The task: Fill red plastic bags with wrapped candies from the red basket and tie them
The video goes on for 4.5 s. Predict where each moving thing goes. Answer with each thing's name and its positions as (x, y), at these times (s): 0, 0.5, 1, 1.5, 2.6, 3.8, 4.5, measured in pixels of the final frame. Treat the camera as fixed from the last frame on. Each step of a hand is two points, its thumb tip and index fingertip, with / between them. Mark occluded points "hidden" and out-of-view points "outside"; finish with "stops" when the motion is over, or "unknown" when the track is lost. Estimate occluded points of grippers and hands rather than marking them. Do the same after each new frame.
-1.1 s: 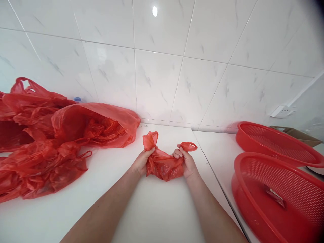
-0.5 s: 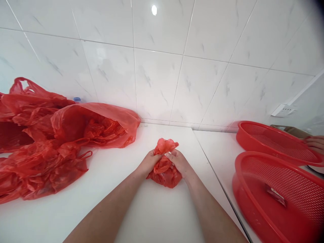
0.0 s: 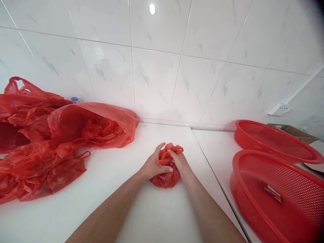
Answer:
red plastic bag: (166, 171) (165, 168) (163, 169) (164, 170) (167, 167) (164, 156) (151, 174)
left hand: (171, 168)/(165, 144) (161, 148)/(166, 152) (162, 150)/(165, 146) (164, 152)/(169, 149) (162, 151)/(167, 146) (170, 164)/(174, 150) (147, 172)/(147, 176)
right hand: (168, 149)/(168, 153) (178, 145)/(166, 149) (163, 158)/(164, 148) (169, 157)/(164, 154) (178, 148)/(176, 147) (174, 151)/(171, 152) (179, 149)/(177, 152)

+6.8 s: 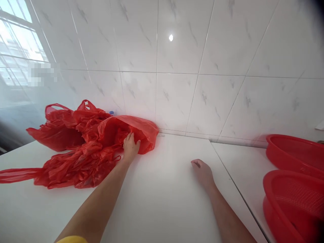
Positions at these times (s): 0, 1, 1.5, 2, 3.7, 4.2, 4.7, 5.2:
red plastic bag: hidden (188, 161) (187, 160) (186, 160) hidden (184, 184) (180, 180) (185, 187)
left hand: (139, 141)/(134, 133) (177, 180)/(184, 175) (174, 156)/(173, 157) (161, 156)/(162, 155) unknown
right hand: (193, 163)/(192, 165) (194, 163)/(192, 160) (189, 165)/(186, 155) (205, 159)/(202, 160) unknown

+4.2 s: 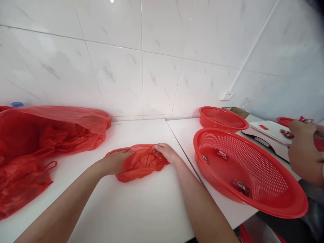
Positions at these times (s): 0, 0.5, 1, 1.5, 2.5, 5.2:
red plastic bag: (142, 163) (138, 161) (143, 165) (137, 163) (136, 155) (138, 155)
left hand: (125, 167)/(135, 153) (126, 163)/(132, 151) (135, 186)/(146, 170) (127, 150)/(127, 140) (116, 148)/(114, 145) (118, 148)/(117, 146)
right hand: (155, 146)/(153, 150) (156, 158)/(152, 153) (154, 156)/(157, 150) (155, 147)/(154, 151) (168, 156)/(165, 147) unknown

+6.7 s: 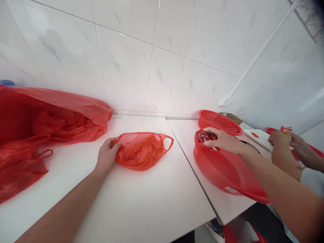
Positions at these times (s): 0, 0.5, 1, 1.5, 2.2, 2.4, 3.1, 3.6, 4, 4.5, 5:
red plastic bag: (141, 151) (138, 155) (140, 150) (140, 148) (140, 148) (139, 148) (139, 147) (144, 145) (146, 135) (150, 130) (150, 145)
bunch of wrapped candies: (207, 137) (137, 144) (140, 145) (140, 145) (140, 145) (140, 145) (140, 145) (140, 145) (145, 136) (147, 141) (151, 154)
left hand: (122, 142)/(120, 140) (120, 143)/(120, 141) (122, 142)/(121, 140) (123, 142)/(121, 140) (122, 143)/(120, 140) (122, 143)/(120, 140) (110, 139)/(113, 139) (127, 144)/(122, 133) (118, 124)/(120, 120) (114, 108)/(119, 110) (129, 154)/(131, 135)
right hand: (205, 142)/(201, 135) (140, 154)/(134, 142) (170, 139)/(169, 137) (181, 142)/(188, 134) (168, 144)/(171, 137) (165, 139)/(164, 135) (161, 143)/(161, 138) (157, 145)/(156, 142) (170, 131)/(169, 133) (193, 105)/(189, 106) (167, 148)/(171, 132)

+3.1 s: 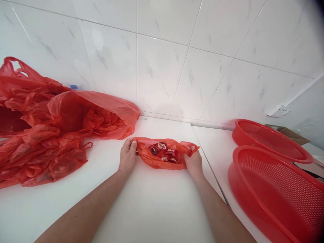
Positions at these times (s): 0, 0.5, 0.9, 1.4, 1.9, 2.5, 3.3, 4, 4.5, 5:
red plastic bag: (162, 154) (168, 152) (172, 143) (181, 141) (176, 155) (168, 154) (170, 162) (166, 170) (172, 174) (168, 174)
bunch of wrapped candies: (164, 152) (164, 152) (172, 145) (178, 156) (176, 167) (167, 162) (170, 171) (167, 180) (170, 182) (166, 182)
left hand: (137, 141)/(139, 141) (151, 149)/(147, 136) (146, 129)/(148, 124) (145, 113)/(149, 114) (153, 162)/(157, 141) (155, 143)/(158, 140) (160, 149)/(166, 146) (161, 148)/(163, 150) (174, 167)/(170, 145) (166, 150)/(172, 147)
right hand: (186, 154)/(186, 147) (182, 155)/(181, 151) (200, 143)/(198, 144) (246, 117)/(239, 117) (196, 164)/(201, 144) (185, 146)/(181, 144) (184, 151)/(177, 147) (172, 157)/(167, 149) (176, 151)/(180, 162) (182, 152)/(168, 153)

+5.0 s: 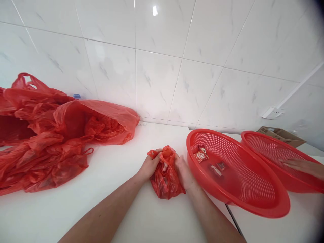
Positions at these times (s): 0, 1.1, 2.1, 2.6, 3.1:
red plastic bag: (166, 176) (170, 177) (169, 175) (168, 172) (160, 165)
bunch of wrapped candies: (164, 184) (167, 184) (165, 182) (165, 180) (157, 171)
left hand: (164, 152)/(170, 150) (165, 163)/(174, 162) (161, 164)/(165, 167) (159, 155)/(164, 149) (141, 143)/(143, 149)
right hand: (179, 154)/(166, 156) (171, 162)/(170, 157) (176, 156)/(170, 154) (180, 154)/(178, 156) (182, 152)/(181, 155)

